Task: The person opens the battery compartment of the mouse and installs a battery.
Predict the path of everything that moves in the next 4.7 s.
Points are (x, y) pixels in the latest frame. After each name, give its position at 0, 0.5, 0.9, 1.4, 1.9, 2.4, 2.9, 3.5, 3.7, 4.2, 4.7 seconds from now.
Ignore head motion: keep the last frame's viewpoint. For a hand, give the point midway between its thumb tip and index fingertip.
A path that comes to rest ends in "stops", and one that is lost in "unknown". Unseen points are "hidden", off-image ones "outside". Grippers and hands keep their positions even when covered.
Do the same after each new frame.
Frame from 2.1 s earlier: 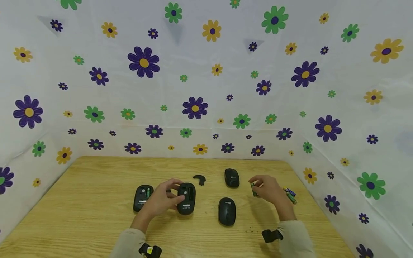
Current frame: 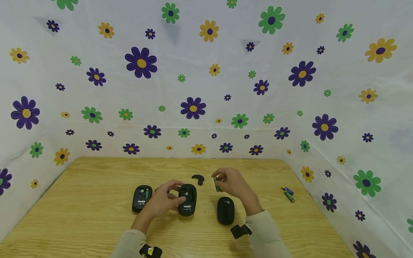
green battery: (217, 184) (210, 184) (202, 186) (195, 188) (193, 190) (191, 192) stops
right hand: (215, 179) (207, 179) (202, 181) (195, 183) (192, 183) stops

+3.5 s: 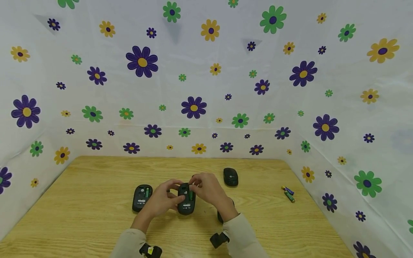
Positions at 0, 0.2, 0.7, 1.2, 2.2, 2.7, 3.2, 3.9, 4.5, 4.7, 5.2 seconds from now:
black wireless mouse with red sensor light: (187, 199) (187, 198) (186, 198) (186, 197) (187, 198) (187, 199) (187, 198) (187, 198) (187, 196) (186, 194) (185, 188)
green battery: (191, 194) (191, 194) (191, 194) (191, 193) (191, 194) (191, 194) (191, 194) (191, 194) (191, 193) (190, 191) (188, 184)
left hand: (187, 188) (186, 188) (186, 187) (186, 187) (187, 188) (187, 189) (188, 188) (188, 188) (187, 186) (187, 184) (183, 178)

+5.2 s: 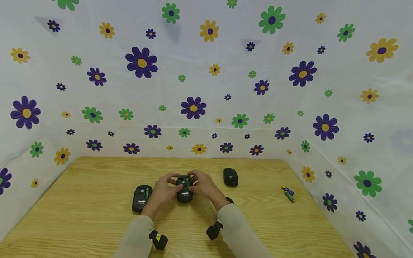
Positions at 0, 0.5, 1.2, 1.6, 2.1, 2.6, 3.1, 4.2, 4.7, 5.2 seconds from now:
black wireless mouse: (229, 201) (229, 201) (229, 201) (229, 201) (229, 201) (229, 201) (229, 201) (224, 208) (226, 212) (223, 211)
left hand: (183, 179) (183, 177) (183, 177) (183, 177) (181, 175) (187, 176) (206, 190) (224, 200) stops
right hand: (190, 180) (189, 179) (189, 180) (189, 180) (189, 180) (203, 177) (220, 186) (228, 200) (227, 198) (225, 197)

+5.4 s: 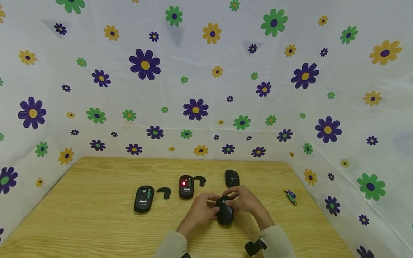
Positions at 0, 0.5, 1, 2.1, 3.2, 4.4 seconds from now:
black wireless mouse: (225, 211) (222, 205) (218, 204) (209, 199) (209, 205) (211, 205)
black T-shaped battery cover: hidden hidden hidden (209, 208) (216, 212) (213, 194)
left hand: (222, 201) (217, 199) (215, 201) (208, 192) (205, 197) (208, 199)
right hand: (225, 198) (224, 193) (223, 192) (216, 195) (213, 197) (213, 191)

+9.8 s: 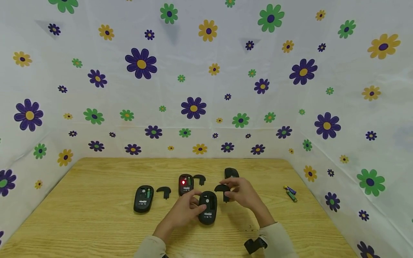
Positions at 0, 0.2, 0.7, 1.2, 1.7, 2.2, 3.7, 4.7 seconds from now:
black T-shaped battery cover: (223, 190) (224, 193) (224, 202) (224, 206) (225, 209) stops
right hand: (224, 187) (225, 192) (225, 200) (224, 204) (226, 206) (226, 207) (226, 207) (263, 190)

